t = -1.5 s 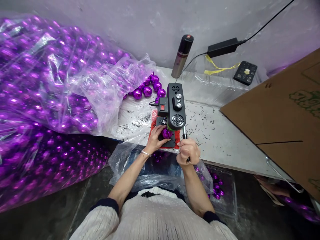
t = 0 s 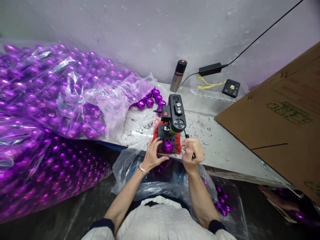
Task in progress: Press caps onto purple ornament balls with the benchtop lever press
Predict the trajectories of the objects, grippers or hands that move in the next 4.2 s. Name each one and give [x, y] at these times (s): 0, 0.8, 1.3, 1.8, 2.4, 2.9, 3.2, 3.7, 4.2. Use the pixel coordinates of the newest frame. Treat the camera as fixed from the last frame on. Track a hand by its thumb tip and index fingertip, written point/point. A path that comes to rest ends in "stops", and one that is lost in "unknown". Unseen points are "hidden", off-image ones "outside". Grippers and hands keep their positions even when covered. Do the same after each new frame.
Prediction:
black press lever handle: [191, 147] [194, 146] [195, 143] [194, 144] [186, 151] [185, 151] [184, 150] [190, 150] [190, 152]
purple ornament ball: [159, 111] [153, 121] [166, 135] [170, 137] [170, 137] [170, 136] [170, 136] [173, 169] hidden
left hand: [167, 153]/[162, 140] [155, 118]/[155, 118] [168, 141]/[163, 132] [171, 144]/[166, 133] [172, 144]/[167, 133] [171, 144]/[166, 133] [171, 143]/[166, 133] [164, 153]/[157, 138] unknown
right hand: [187, 143]/[183, 151] [191, 141]/[184, 149] [192, 138]/[186, 147] [190, 140]/[185, 148] [184, 152]/[178, 153] [184, 154]/[177, 154] [184, 153]/[177, 154] [186, 147]/[182, 153] [187, 149]/[182, 155]

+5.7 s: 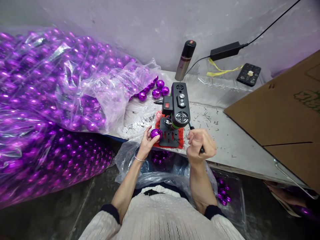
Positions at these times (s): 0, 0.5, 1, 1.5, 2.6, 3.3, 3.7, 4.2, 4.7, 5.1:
black press lever handle: [198, 141] [198, 142] [196, 143] [188, 147] [193, 145] [191, 147] [192, 147] [194, 145] [198, 141] [196, 143]
purple ornament ball: [155, 135] [169, 132] [170, 132] [171, 132] [171, 132] hidden hidden hidden hidden hidden
purple ornament ball: [142, 97] [142, 97] [142, 97] [142, 97] [142, 97] [142, 97] [145, 97] [152, 131] [168, 132] [170, 132]
left hand: [158, 136]/[153, 127] [172, 139]/[168, 126] [174, 139]/[168, 127] [174, 139]/[168, 127] [174, 139]/[168, 127] [148, 110]/[145, 103] [149, 101]/[144, 93] [151, 129]/[153, 127] [170, 137]/[166, 125] [174, 138]/[169, 125]
right hand: [194, 135]/[188, 144] [192, 135]/[189, 146] [191, 139]/[186, 147] [186, 149]/[180, 150] [188, 142]/[183, 148] [188, 142]/[183, 151] [188, 143]/[183, 150] [190, 140]/[185, 148] [192, 135]/[187, 144] [191, 137]/[187, 146]

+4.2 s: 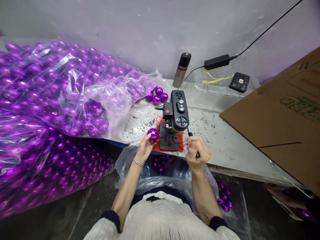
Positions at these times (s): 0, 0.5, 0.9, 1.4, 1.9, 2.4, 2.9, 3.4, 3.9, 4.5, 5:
black press lever handle: [194, 147] [195, 143] [194, 145] [188, 151] [186, 150] [194, 146] [192, 152] [193, 153] [195, 145] [192, 147] [187, 151]
purple ornament ball: [153, 135] [168, 136] [171, 136] [170, 135] [170, 136] [169, 140] hidden hidden hidden hidden hidden
purple ornament ball: [157, 100] [157, 100] [157, 100] [157, 100] [157, 100] [157, 100] [157, 100] [153, 107] [164, 136] [170, 136] [170, 136]
left hand: [151, 133]/[153, 131] [170, 141]/[165, 130] [174, 141]/[168, 129] [174, 142]/[168, 131] [173, 142]/[168, 131] [171, 148]/[168, 135] [154, 108]/[153, 103] [152, 104]/[153, 106] [168, 138]/[162, 130] [175, 141]/[168, 130] [175, 141]/[168, 131]
right hand: [190, 142]/[186, 150] [192, 138]/[188, 147] [191, 140]/[187, 148] [186, 150]/[180, 152] [185, 153]/[179, 152] [191, 140]/[186, 148] [188, 145]/[184, 152] [189, 146]/[185, 152] [192, 140]/[186, 148] [190, 142]/[186, 150] [186, 150]/[180, 152]

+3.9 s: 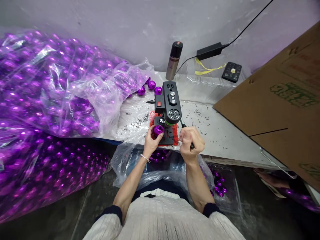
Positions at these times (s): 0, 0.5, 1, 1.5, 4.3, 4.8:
black press lever handle: [189, 138] [188, 139] [183, 142] [179, 142] [189, 137] [189, 137]
purple ornament ball: [158, 131] [165, 130] [165, 130] [165, 130] hidden hidden
left hand: [162, 132]/[156, 125] [170, 135]/[163, 124] [170, 136]/[163, 125] [169, 135]/[163, 126] [59, 89]/[53, 91] [77, 80]/[71, 88]
right hand: [185, 133]/[179, 142] [183, 135]/[179, 143] [180, 143]/[175, 146] [176, 146]/[171, 147] unknown

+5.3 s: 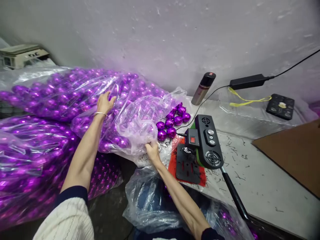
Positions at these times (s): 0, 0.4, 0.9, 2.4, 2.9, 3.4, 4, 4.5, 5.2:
black press lever handle: [235, 196] [235, 196] [235, 196] [235, 196] [235, 196] [235, 196] [235, 196] [235, 196] [227, 195]
purple ornament ball: hidden hidden hidden [152, 151] [152, 149] [171, 166] [182, 159] [189, 164] [189, 163]
left hand: [114, 97]/[108, 92] [101, 94]/[103, 95] [110, 106]/[109, 111] [157, 156]/[157, 149] [155, 155]/[153, 143] [168, 161]/[170, 158] [187, 164]/[178, 152] [196, 171]/[188, 155] [197, 172]/[189, 156]
right hand: [145, 143]/[142, 139] [123, 168]/[108, 166] [130, 161]/[118, 154] [153, 190]/[153, 176] [171, 200]/[167, 188] [178, 203]/[174, 191] [184, 208]/[180, 196] [202, 204]/[199, 192] [218, 186]/[211, 185]

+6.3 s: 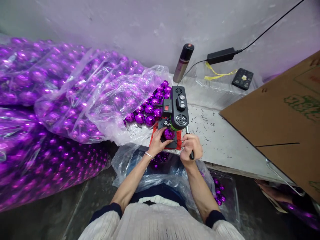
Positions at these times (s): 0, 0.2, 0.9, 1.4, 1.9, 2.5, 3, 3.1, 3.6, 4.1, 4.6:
black press lever handle: [190, 147] [193, 146] [195, 146] [198, 142] [196, 143] [189, 147] [186, 147] [184, 147] [195, 144] [192, 145] [197, 142]
purple ornament ball: [169, 134] [168, 145] hidden hidden hidden hidden hidden hidden hidden hidden hidden
purple ornament ball: [150, 121] [150, 121] [151, 121] [166, 133] [169, 134] [169, 133] [168, 134] [168, 134] [167, 146] hidden hidden
purple ornament ball: [140, 119] [140, 119] [140, 119] [140, 119] [140, 119] [140, 119] [140, 119] [140, 119] [140, 119] [141, 118] [152, 129]
left hand: [174, 140]/[168, 129] [172, 155]/[165, 136] [156, 125]/[150, 116] [170, 137]/[163, 127] [172, 140]/[167, 127] [173, 140]/[167, 127] [173, 140]/[167, 128] [173, 140]/[167, 128] [169, 153]/[165, 139] [148, 121]/[141, 112] [154, 130]/[151, 124]
right hand: [188, 142]/[180, 146] [190, 140]/[182, 146] [191, 137]/[184, 145] [193, 133]/[186, 142] [191, 136]/[184, 143] [186, 143]/[179, 146] [184, 147]/[178, 147] [183, 147]/[176, 147] [193, 136]/[184, 143] [189, 138]/[181, 145] [192, 133]/[185, 142]

